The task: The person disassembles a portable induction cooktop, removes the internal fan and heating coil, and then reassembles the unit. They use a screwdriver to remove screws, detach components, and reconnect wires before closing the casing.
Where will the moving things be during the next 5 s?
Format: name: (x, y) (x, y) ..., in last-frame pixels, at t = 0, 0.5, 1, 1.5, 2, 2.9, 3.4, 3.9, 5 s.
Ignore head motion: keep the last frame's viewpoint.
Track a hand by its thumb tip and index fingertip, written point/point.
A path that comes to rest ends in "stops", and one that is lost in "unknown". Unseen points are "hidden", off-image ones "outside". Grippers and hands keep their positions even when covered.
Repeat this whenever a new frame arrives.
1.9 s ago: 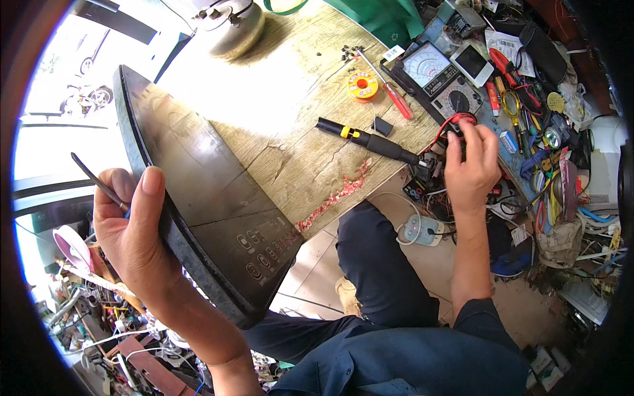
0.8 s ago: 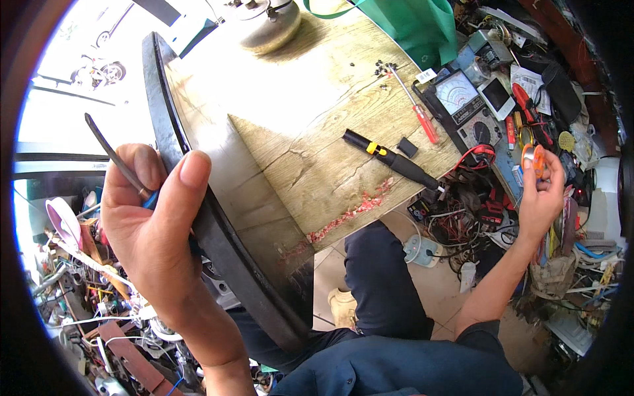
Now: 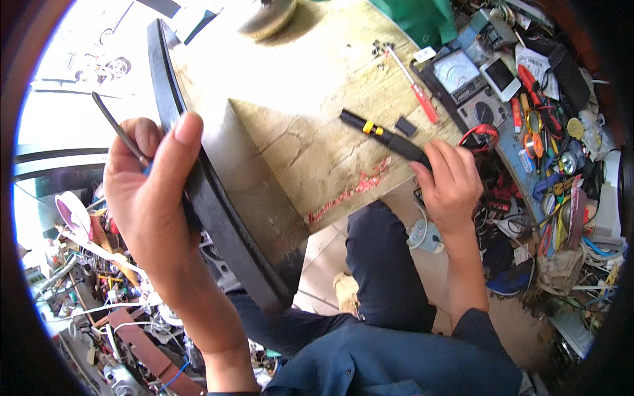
black glass cooktop cover: (230, 173) (278, 142) (321, 112) (324, 98) (315, 68) stops
blue-handled screwdriver: (146, 163) (235, 151) (310, 6) (308, 83) (308, 191) (269, 263) (271, 252) (270, 273) (182, 216)
black and yellow soldering iron: (388, 139) (499, 167) (543, 165) (549, 177) hidden hidden hidden hidden hidden
small metal screw: hidden hidden hidden hidden hidden (240, 263) (242, 262) (246, 245) (210, 219)
left hand: (191, 120)/(156, 151) (269, 68)/(224, 91) (346, 28)/(326, 33) (355, 21)/(346, 25) (231, 115)/(291, 145) (267, 299)/(268, 299) (255, 259)/(239, 250) (258, 245)/(249, 237) (222, 223)/(217, 218)
right hand: (421, 165)/(431, 147) (495, 187)/(509, 176) (539, 179)/(549, 175) (505, 181)/(515, 174) (377, 229)/(379, 208) (273, 264)/(261, 255) (273, 254)/(265, 243) (275, 278)/(265, 265) (190, 216)/(138, 172)

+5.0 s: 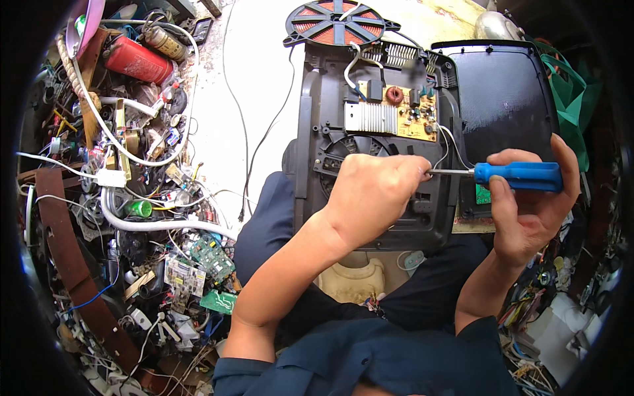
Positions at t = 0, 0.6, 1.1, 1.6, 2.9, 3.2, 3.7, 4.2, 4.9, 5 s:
blue-handled screwdriver: (500, 175) (383, 59) (372, 53) (363, 62) (346, 71) (343, 71) (350, 74) (350, 102) hidden hidden
small metal screw: (429, 171) (360, 98) hidden hidden hidden hidden hidden hidden hidden hidden
left hand: (422, 180)/(420, 170) (361, 105)/(363, 93) (359, 109)/(358, 94) (352, 105)/(355, 98) (349, 106)/(353, 98) (348, 106)/(350, 100) (353, 105)/(353, 97) (352, 107)/(351, 100) (338, 103)/(334, 97) (337, 101)/(334, 93)
right hand: (494, 179)/(557, 130) (378, 82)/(370, 17) (368, 74)/(360, 26) (366, 78)/(348, 46) (356, 76)/(339, 61) (351, 78)/(340, 67) (344, 84)/(334, 65) (347, 85)/(345, 76) (347, 81)/(346, 79) (349, 89)/(348, 85)

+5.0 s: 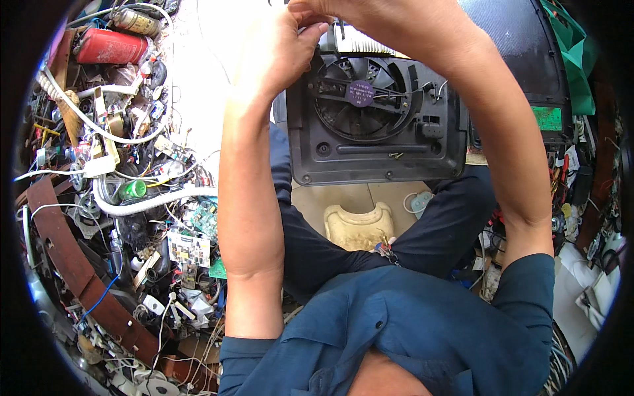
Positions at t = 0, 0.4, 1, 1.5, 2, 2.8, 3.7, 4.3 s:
black glass cooktop cover: (520, 54) (520, 54) (520, 54) (520, 54) (520, 54) (520, 54) (520, 54) (491, 60)
blue-handled screwdriver: hidden hidden outside outside outside outside outside (546, 186)
left hand: (323, 26)/(320, 20) (327, 39)/(322, 21) (335, 44)/(328, 23) (325, 48)/(322, 27) (332, 47)/(329, 26) (337, 43)/(338, 21) (343, 38)/(348, 28) (357, 3)/outside
right hand: (336, 0)/(334, 0) outside outside outside outside outside outside (564, 151)/(559, 147)

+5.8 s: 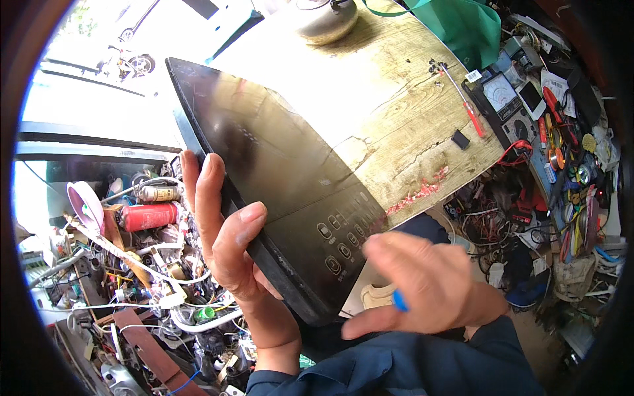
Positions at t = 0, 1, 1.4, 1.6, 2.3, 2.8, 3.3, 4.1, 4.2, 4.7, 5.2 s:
black glass cooktop cover: (277, 188) (281, 189) (287, 182) (286, 181) (274, 188) (274, 189) (274, 189) (278, 182) (277, 184) (283, 186) (314, 142)
blue-handled screwdriver: (398, 300) (483, 176) (483, 160) (488, 161) (462, 134) hidden hidden (449, 82) (443, 80) (445, 85) (448, 90)
red-handled screwdriver: (469, 109) (469, 109) (466, 108) (462, 109) (462, 98) (462, 124) stops
small black rectangular component: (461, 140) (474, 147) stops
left hand: (277, 231)/(257, 206) (291, 223)/(247, 197) (314, 233)/(255, 203) (317, 239)/(258, 203) (229, 230)/(179, 172) (229, 220)/(178, 169) (241, 234)/(181, 181) (254, 212)/(219, 176) (254, 215)/(222, 181) (290, 226)/(276, 209) (326, 145)/(321, 132)
right hand: (352, 313)/(372, 242) (474, 166)/(481, 154) (479, 155)/(480, 138) (484, 155)/(485, 140) (457, 131)/(464, 124) (453, 99)/(456, 97) (444, 84)/(447, 85) (442, 84)/(445, 80) (435, 84)/(438, 79) (437, 79)/(438, 78) (448, 91)/(452, 88)

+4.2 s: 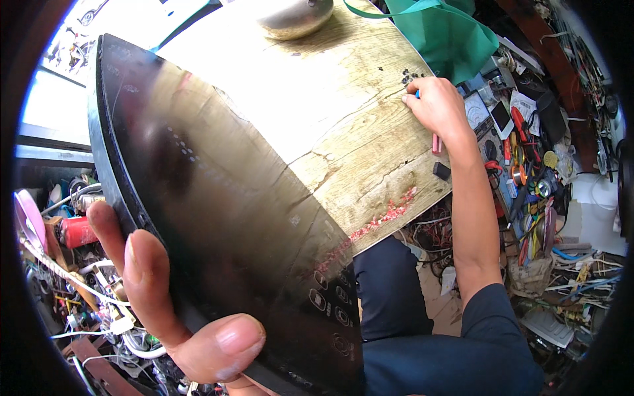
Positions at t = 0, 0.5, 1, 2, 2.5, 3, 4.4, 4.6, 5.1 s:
black glass cooktop cover: (230, 218) (239, 219) (277, 163) (347, 100) (329, 109) stops
blue-handled screwdriver: (417, 94) (422, 100) (427, 107) (492, 244) (448, 266) (362, 294) (285, 308) (282, 302) (257, 285)
small dark screw: hidden hidden hidden hidden hidden (331, 267) (256, 242) (258, 243) (247, 240)
left hand: (231, 321)/(168, 285) (285, 324)/(263, 309) (339, 207)/(330, 181) (460, 113)/(462, 87) (376, 258)/(404, 257) (321, 259)/(348, 257) (239, 240)/(257, 237) (238, 238)/(258, 235) (229, 237)/(248, 232)
right hand: (409, 97)/(412, 92) (409, 92)/(411, 91) (427, 108)/(431, 106) (478, 241)/(483, 237) (400, 291)/(393, 292) (344, 275)/(333, 277) outside/(361, 336) outside/(351, 324) (280, 332)/(307, 291)

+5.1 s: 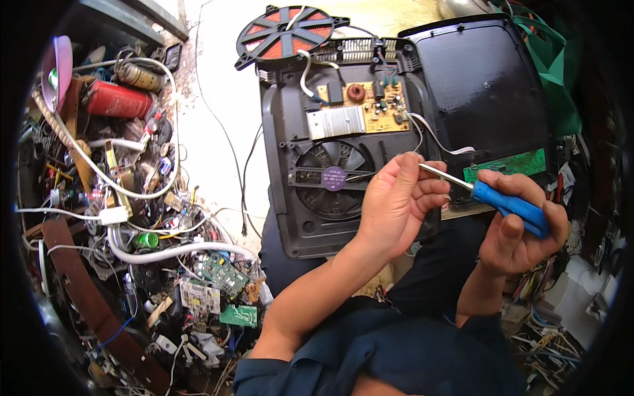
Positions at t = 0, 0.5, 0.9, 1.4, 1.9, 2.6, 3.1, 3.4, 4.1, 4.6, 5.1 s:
blue-handled screwdriver: (490, 196) (492, 153) (474, 135) (447, 72) (444, 73) (431, 56) stops
small dark screw: (419, 164) (421, 129) (415, 122) (406, 78) (404, 79) (397, 80) hidden hidden hidden hidden hidden
left hand: (402, 154)/(420, 158) (414, 161)/(433, 165) (429, 181)/(437, 167) (433, 191)/(439, 169) (434, 189)/(440, 170) (433, 189)/(438, 169) (435, 184)/(443, 167) (440, 182)/(449, 185) (445, 187)/(458, 187) (453, 204)/(460, 203) (454, 209)/(460, 204)
right hand: (513, 230)/(553, 196) (520, 164)/(541, 143) (485, 136)/(512, 117) (450, 63)/(466, 48) (448, 63)/(463, 47) (433, 52)/(435, 9) (410, 41)/(420, 10) (420, 38)/outside (428, 48)/(432, 9) (418, 41)/(428, 8) (420, 51)/(427, 17)

